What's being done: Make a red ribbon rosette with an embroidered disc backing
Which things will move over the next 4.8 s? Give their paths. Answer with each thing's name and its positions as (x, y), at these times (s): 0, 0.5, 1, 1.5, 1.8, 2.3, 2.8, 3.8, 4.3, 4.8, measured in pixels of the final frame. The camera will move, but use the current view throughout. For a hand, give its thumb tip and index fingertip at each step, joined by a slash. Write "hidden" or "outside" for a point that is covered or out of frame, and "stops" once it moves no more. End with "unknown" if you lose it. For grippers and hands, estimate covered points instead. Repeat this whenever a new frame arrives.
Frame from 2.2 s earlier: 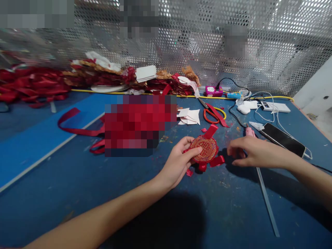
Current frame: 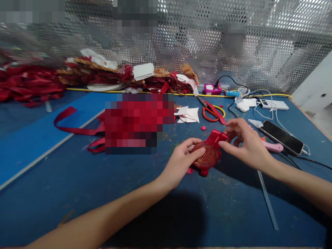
red ribbon rosette with embroidered disc: (206, 156) (209, 158) (209, 159) (209, 159) (209, 158) (210, 160) (209, 157) (204, 161) stops
folded red ribbon loop: (213, 138) (214, 140) (214, 140) (213, 139) (213, 139) (214, 140) (208, 136) (196, 143) stops
folded red ribbon loop: (222, 140) (222, 142) (223, 142) (221, 141) (221, 141) (222, 142) (217, 137) (204, 140) stops
left hand: (207, 149)/(203, 145) (211, 152)/(204, 148) (212, 153)/(205, 149) (210, 151)/(203, 148) (210, 152)/(204, 148) (211, 153)/(204, 150) (208, 150)/(202, 146) (208, 148)/(198, 140) (209, 151)/(200, 142) (209, 151)/(200, 142)
right hand: (219, 144)/(225, 129) (215, 150)/(221, 134) (215, 149)/(220, 134) (222, 133)/(224, 134) (215, 147)/(218, 147) (216, 150)/(216, 152) (217, 142)/(218, 151) (209, 161)/(211, 166) stops

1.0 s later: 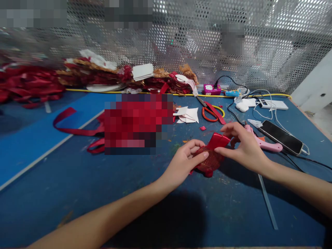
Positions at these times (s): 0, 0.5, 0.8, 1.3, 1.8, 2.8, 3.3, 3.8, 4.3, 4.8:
folded red ribbon loop: (214, 140) (212, 139) (212, 139) (213, 140) (208, 136) (195, 143) (195, 145) (196, 145) (195, 143) (198, 140)
folded red ribbon loop: (222, 142) (220, 141) (220, 141) (221, 142) (216, 137) (203, 140) (204, 142) (204, 142) (204, 141) (206, 138)
left hand: (212, 153)/(205, 150) (209, 151)/(203, 148) (210, 152)/(203, 148) (211, 153)/(204, 150) (208, 150)/(201, 146) (207, 148)/(198, 140) (209, 151)/(200, 142) (209, 151)/(200, 142) (209, 150)/(198, 141) (207, 146)/(198, 138)
right hand: (215, 149)/(220, 134) (221, 133)/(223, 134) (214, 147)/(217, 147) (215, 150)/(216, 152) (217, 142)/(218, 151) (208, 161)/(211, 166) (208, 162)/(210, 167) (208, 162)/(211, 166) (210, 160)/(211, 164) (211, 156)/(212, 162)

